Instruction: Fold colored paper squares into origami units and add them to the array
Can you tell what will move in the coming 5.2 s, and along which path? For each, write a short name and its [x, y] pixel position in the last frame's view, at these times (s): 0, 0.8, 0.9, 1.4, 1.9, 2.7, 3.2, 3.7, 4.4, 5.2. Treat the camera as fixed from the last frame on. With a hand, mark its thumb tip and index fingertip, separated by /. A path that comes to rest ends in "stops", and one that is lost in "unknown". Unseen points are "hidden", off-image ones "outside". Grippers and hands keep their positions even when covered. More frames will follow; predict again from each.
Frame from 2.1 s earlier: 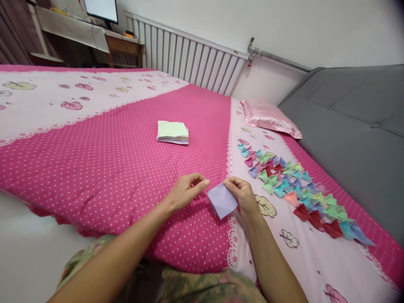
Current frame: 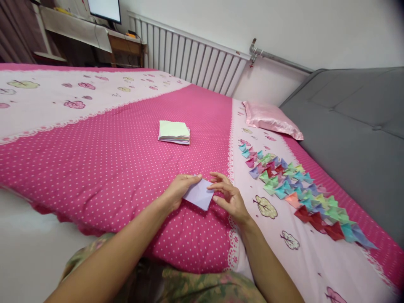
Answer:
lavender origami paper: [199, 194] [209, 192] [211, 193] [212, 192] [209, 196] [217, 191] [208, 175] [212, 183] [211, 180] [209, 181]
left hand: [204, 176]/[206, 184] [214, 190]/[216, 189] [216, 195]/[218, 190] [214, 190]/[214, 191] [210, 182]/[210, 192] [205, 190]/[215, 173] [209, 179]/[208, 187] [209, 176]/[213, 185] [214, 187]/[214, 188] [214, 187]/[214, 189]
right hand: [212, 197]/[208, 190] [211, 189]/[212, 189] [212, 188]/[215, 188] [215, 186]/[220, 180] [217, 184]/[218, 181] [218, 184]/[217, 182] [226, 178]/[218, 179] [216, 186]/[217, 180] [216, 185]/[221, 170] [218, 188]/[212, 181]

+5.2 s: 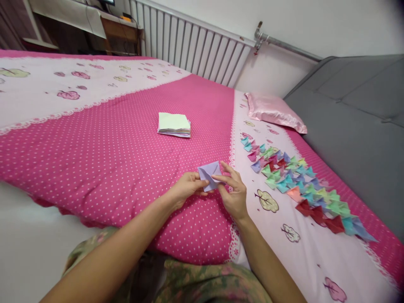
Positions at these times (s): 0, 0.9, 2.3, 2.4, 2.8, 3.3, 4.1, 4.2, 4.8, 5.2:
left hand: [215, 181]/[216, 183] [211, 173]/[215, 181] [210, 174]/[210, 183] [209, 171]/[210, 182] [202, 164]/[209, 176] [211, 181]/[211, 179] [212, 180]/[212, 179] [211, 180]/[211, 180] [212, 179]/[213, 182] [212, 183]/[209, 188]
right hand: [220, 182]/[213, 175] [211, 186]/[205, 182] [216, 182]/[220, 172] [217, 181]/[220, 171] [218, 179]/[220, 169] [219, 179]/[223, 172] [215, 181]/[215, 172] [216, 181]/[215, 173] [218, 178]/[216, 173] [215, 181]/[214, 179]

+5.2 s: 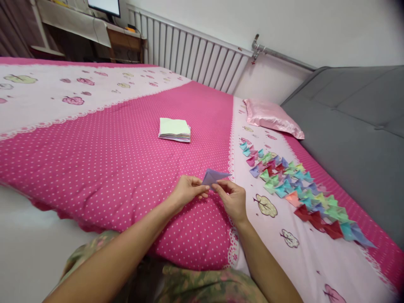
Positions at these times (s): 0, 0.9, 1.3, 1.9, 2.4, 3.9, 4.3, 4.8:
lavender origami paper: [213, 178] [208, 170] [210, 184] [204, 202] [204, 184] [206, 195] [204, 189] [205, 188]
left hand: [212, 187]/[209, 192] [206, 177]/[205, 182] [208, 185]/[203, 189] [201, 198]/[208, 199] [208, 184]/[206, 189] [211, 184]/[207, 194] [209, 179]/[203, 190] [208, 176]/[201, 188]
right hand: [214, 185]/[214, 183] [216, 184]/[215, 189] [221, 187]/[221, 171] [212, 200]/[207, 197] [211, 190]/[209, 190] [211, 187]/[214, 174] [210, 189]/[214, 174] [217, 181]/[217, 172]

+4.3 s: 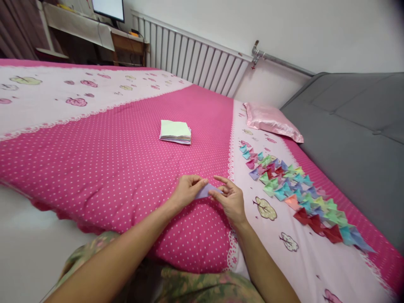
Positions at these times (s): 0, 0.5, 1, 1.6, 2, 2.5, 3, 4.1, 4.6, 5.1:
lavender origami paper: [205, 191] [205, 190] [214, 183] [217, 196] [218, 199] [213, 180] [208, 176] [216, 189] [215, 188] [218, 192]
left hand: [209, 180]/[203, 192] [208, 177]/[202, 190] [211, 182]/[210, 190] [214, 193]/[209, 199] [216, 196]/[212, 203] [210, 183]/[208, 189] [203, 177]/[204, 183] [209, 185]/[209, 192] [210, 183]/[208, 190] [213, 187]/[212, 196]
right hand: [210, 191]/[214, 176] [217, 183]/[217, 174] [218, 184]/[215, 186] [221, 183]/[222, 190] [225, 182]/[226, 189] [214, 187]/[215, 190] [212, 188]/[212, 191] [211, 192]/[212, 180] [219, 185]/[214, 177] [212, 191]/[210, 184]

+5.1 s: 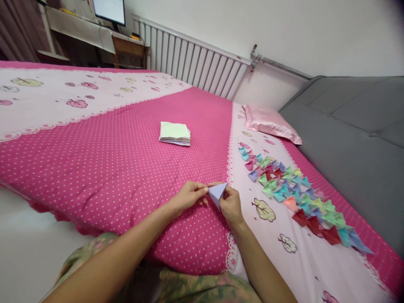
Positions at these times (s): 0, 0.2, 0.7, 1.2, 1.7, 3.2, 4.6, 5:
lavender origami paper: [217, 193] [219, 191] [214, 192] [210, 189] [209, 183] [214, 193] [207, 193] [205, 195]
left hand: [212, 188]/[211, 197] [218, 195]/[220, 193] [211, 199]/[220, 184] [207, 187]/[213, 181] [213, 191]/[213, 176] [218, 203]/[216, 202] [213, 186]/[211, 191] [209, 184]/[209, 189]
right hand: [211, 192]/[209, 185] [214, 191]/[213, 185] [215, 191]/[214, 184] [217, 190]/[212, 181] [212, 190]/[209, 184] [219, 184]/[219, 188] [212, 189]/[214, 195] [208, 193]/[207, 195]

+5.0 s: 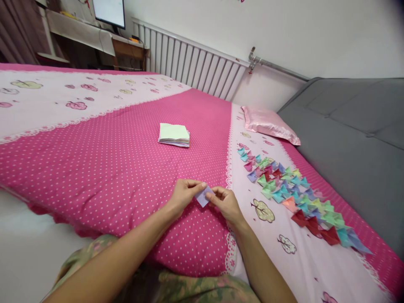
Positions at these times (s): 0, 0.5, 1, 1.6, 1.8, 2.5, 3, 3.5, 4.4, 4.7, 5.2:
left hand: [208, 185]/[208, 191] [204, 181]/[205, 187] [202, 180]/[203, 185] [203, 184]/[203, 188] [203, 183]/[204, 189] [205, 194]/[208, 181] [206, 194]/[210, 183] [212, 193]/[212, 184] [213, 195]/[208, 199] [211, 193]/[209, 197] [210, 194]/[206, 204]
right hand: [207, 195]/[206, 196] [202, 202]/[204, 200] [204, 208]/[202, 188] [203, 203]/[201, 192] [206, 199]/[202, 192] [212, 195]/[205, 190] [209, 193]/[206, 191] [210, 192]/[210, 191] [210, 194]/[213, 191] [212, 190]/[213, 196] [210, 192]/[209, 190]

